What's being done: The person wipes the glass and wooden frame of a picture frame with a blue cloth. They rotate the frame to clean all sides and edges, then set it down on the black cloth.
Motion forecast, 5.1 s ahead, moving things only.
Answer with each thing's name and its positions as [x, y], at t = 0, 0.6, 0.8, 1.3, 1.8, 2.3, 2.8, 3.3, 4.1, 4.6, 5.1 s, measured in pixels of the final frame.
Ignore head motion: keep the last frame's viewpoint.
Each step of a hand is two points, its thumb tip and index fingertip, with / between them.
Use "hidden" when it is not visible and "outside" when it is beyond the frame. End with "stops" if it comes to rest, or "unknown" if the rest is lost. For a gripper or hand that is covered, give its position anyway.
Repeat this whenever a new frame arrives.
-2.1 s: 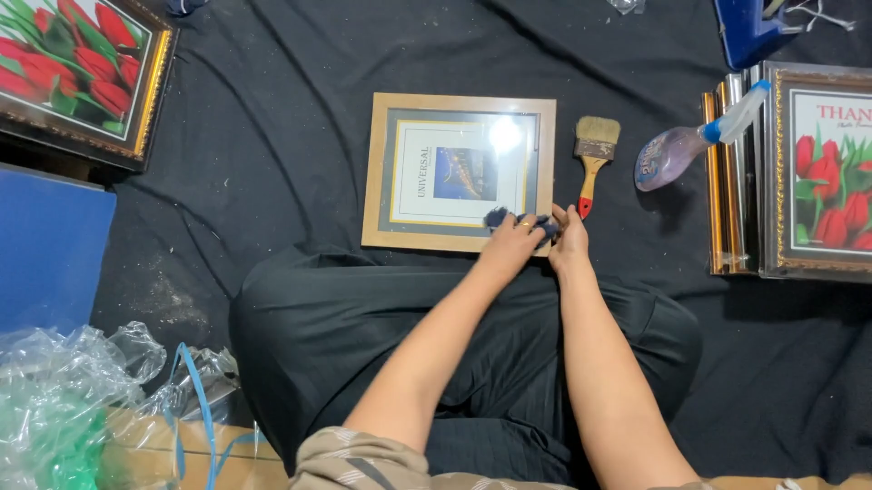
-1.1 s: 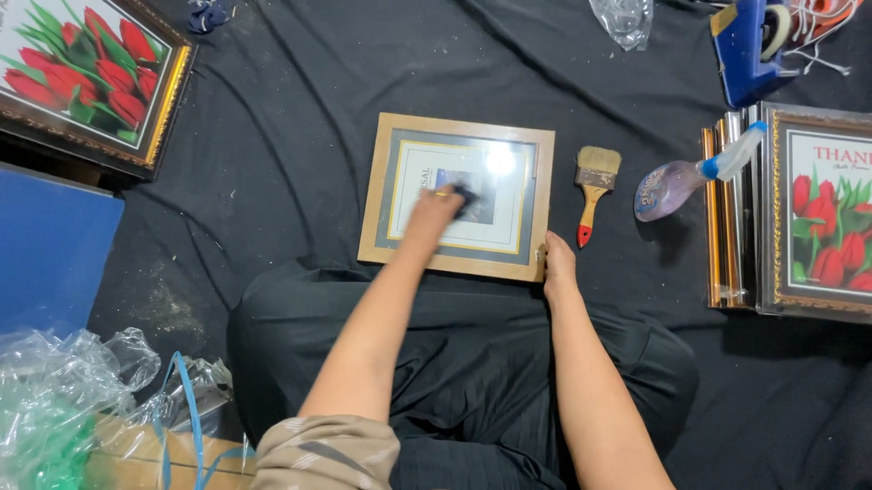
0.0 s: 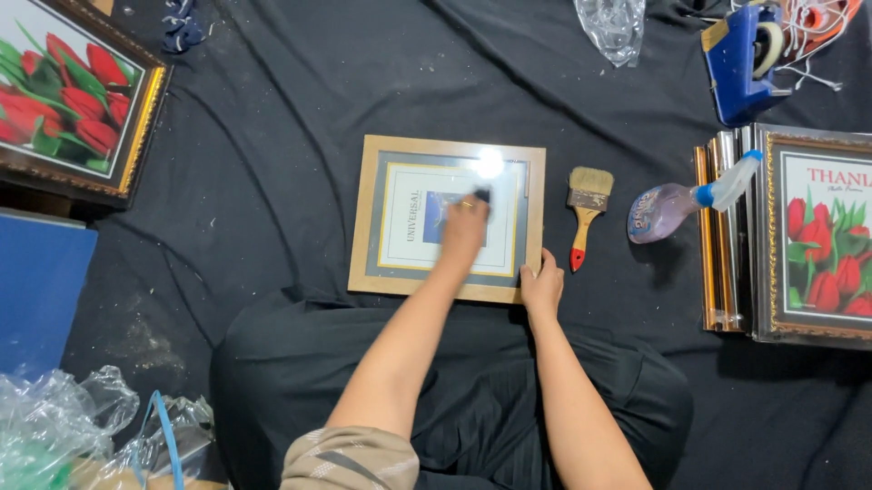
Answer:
dark blue wiping cloth: [478, 199] [399, 162] [474, 178] [392, 159] [510, 178] [443, 150] [491, 172] [432, 193] [491, 239] [495, 238] [467, 253]
left hand: [476, 212]/[483, 208] [395, 186]/[398, 172] [477, 195]/[481, 190] [384, 173]/[391, 169] [501, 186]/[507, 185] [442, 168]/[446, 164] [482, 180]/[490, 176] [429, 213]/[433, 206] [363, 254]/[348, 243] [356, 264]/[347, 254] [357, 262]/[345, 257]
right hand: [523, 268]/[543, 251] [520, 271]/[538, 255] [521, 271]/[540, 255] [521, 269]/[538, 254] [520, 269]/[539, 254] [520, 268]/[537, 255] [519, 268]/[538, 254] [518, 265]/[536, 252] [534, 264]/[545, 253] [482, 266]/[486, 249] [473, 282]/[471, 275]

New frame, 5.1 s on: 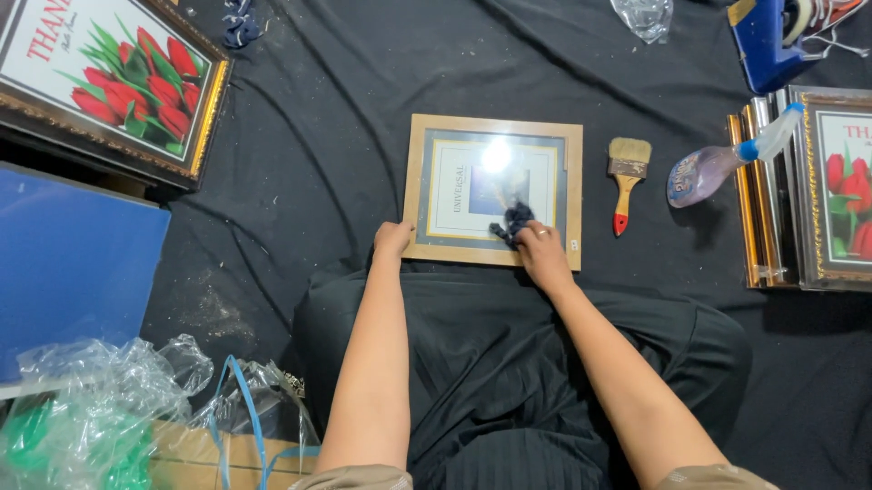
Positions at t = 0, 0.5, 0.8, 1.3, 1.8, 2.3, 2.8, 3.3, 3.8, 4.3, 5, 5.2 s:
light wooden picture frame: [493, 191] [498, 186] [497, 186] [498, 182] [495, 185] [494, 180] [492, 175] stops
dark blue wiping cloth: [514, 223] [538, 230] [426, 231] [484, 227] [515, 229] [439, 223] [434, 229] [437, 224] [438, 135] [434, 116] [457, 123] [515, 131]
left hand: [416, 229]/[400, 228] [410, 206]/[401, 217] [404, 190]/[402, 209] [409, 178]/[405, 197] [400, 178]/[404, 200] [404, 166]/[410, 190] [393, 167]/[413, 189] [388, 164]/[411, 186] [391, 165]/[412, 186] [396, 164]/[411, 185] [387, 167]/[405, 185] [387, 164]/[407, 184]
right hand: [522, 249]/[521, 241] [547, 247]/[549, 224] [432, 251]/[421, 230] [490, 246]/[480, 225] [529, 238]/[511, 224] [446, 237]/[433, 226] [433, 244]/[425, 229] [440, 238]/[434, 227] [437, 147]/[437, 134] [439, 123]/[436, 108] [463, 131]/[453, 118] [521, 139]/[515, 128]

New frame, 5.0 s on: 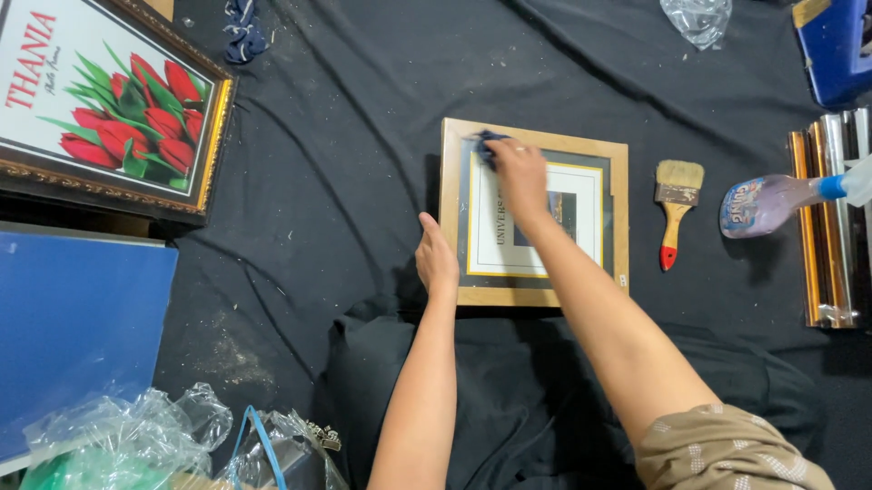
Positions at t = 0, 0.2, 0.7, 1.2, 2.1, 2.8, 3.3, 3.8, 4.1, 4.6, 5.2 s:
dark blue wiping cloth: [488, 146] [549, 151] [594, 166] [463, 172] [466, 203] [550, 233] [579, 248] [460, 250] [579, 246] [460, 266] [572, 274]
right hand: [497, 157]/[486, 145] [559, 162]/[552, 151] [599, 176]/[601, 165] [472, 188]/[462, 173] [472, 222]/[465, 208] [550, 245]/[548, 230] [586, 260]/[582, 247] [471, 267]/[461, 256] [589, 259]/[580, 248] [465, 288]/[456, 278] [585, 285]/[577, 272]

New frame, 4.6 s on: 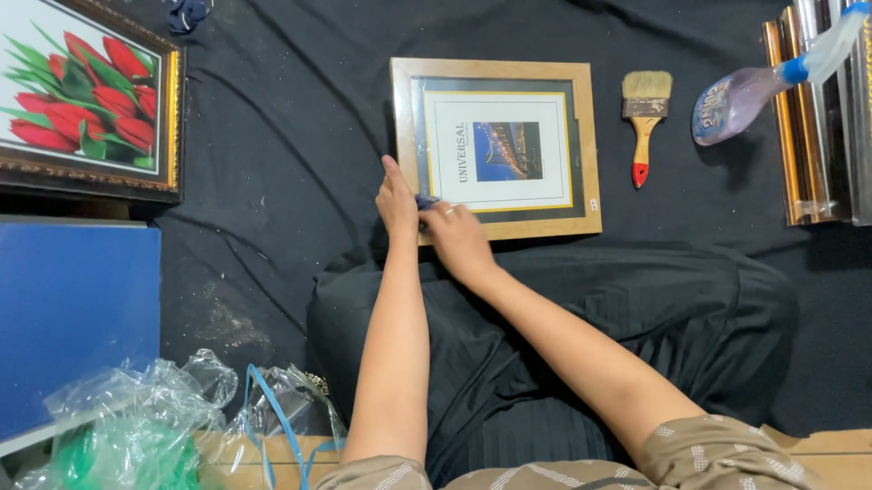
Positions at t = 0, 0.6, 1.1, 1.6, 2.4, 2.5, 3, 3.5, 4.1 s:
dark blue wiping cloth: [425, 206] [544, 204] [444, 207] [573, 185] [557, 116] [557, 154] [532, 92] [503, 213] [462, 171]
left hand: [385, 157]/[401, 173] [383, 157]/[403, 170] [383, 158]/[404, 170] [400, 154]/[407, 165] [406, 151]/[405, 164] [404, 150]/[406, 162] [402, 155]/[409, 169] stops
right hand: [433, 227]/[422, 218] [558, 212]/[549, 200] [461, 218]/[448, 209] [584, 193]/[584, 183] [568, 127]/[560, 112] [568, 167]/[560, 154] [546, 100]/[540, 88] [514, 223]/[503, 217] [481, 185]/[462, 176]

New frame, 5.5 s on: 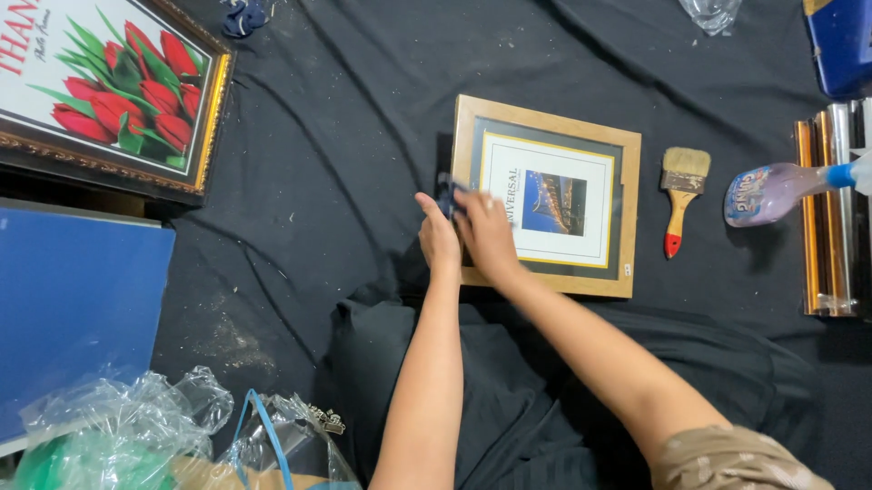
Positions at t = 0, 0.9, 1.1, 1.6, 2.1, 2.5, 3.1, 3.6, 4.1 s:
dark blue wiping cloth: [448, 193] [454, 167] [465, 231] [461, 103] [462, 94] [472, 98] [584, 123] [597, 127] [577, 125]
left hand: [418, 198]/[454, 209] [419, 198]/[468, 208] [422, 191]/[466, 204] [458, 204]/[457, 206] stops
right hand: [459, 215]/[455, 196] [465, 178]/[463, 162] [466, 262]/[459, 244] [470, 118]/[469, 102] [471, 105]/[471, 90] [476, 114]/[476, 98] [589, 133]/[591, 122] [604, 137]/[605, 126] [585, 136]/[580, 128]

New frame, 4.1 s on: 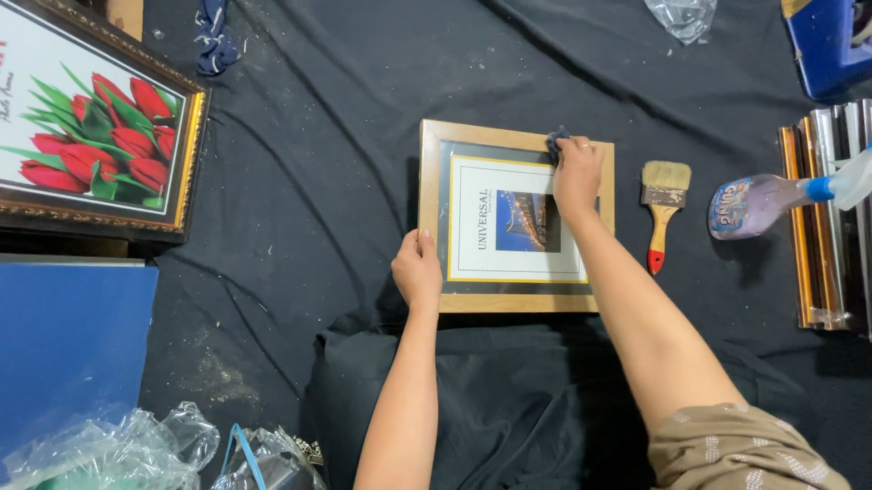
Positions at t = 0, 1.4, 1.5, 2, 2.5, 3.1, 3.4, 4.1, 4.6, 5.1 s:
dark blue wiping cloth: [556, 142] [542, 136] [516, 132] [425, 123] [574, 145] [494, 130] [437, 122] [430, 133] [434, 126] [434, 180]
left hand: [429, 233]/[424, 232] [430, 228]/[425, 226] [429, 229]/[425, 226] [425, 228]/[420, 226] [425, 227]/[421, 225] [426, 226]/[422, 223] [426, 227]/[423, 224] [402, 224]/[427, 228] [399, 215]/[430, 216] [389, 213]/[434, 203]
right hand: [564, 152]/[559, 145] [545, 151]/[543, 139] [519, 147]/[517, 135] [440, 139]/[423, 126] [583, 157]/[576, 143] [497, 144]/[491, 131] [443, 135]/[434, 123] [438, 154]/[428, 142] [442, 142]/[433, 129] [449, 191]/[438, 180]

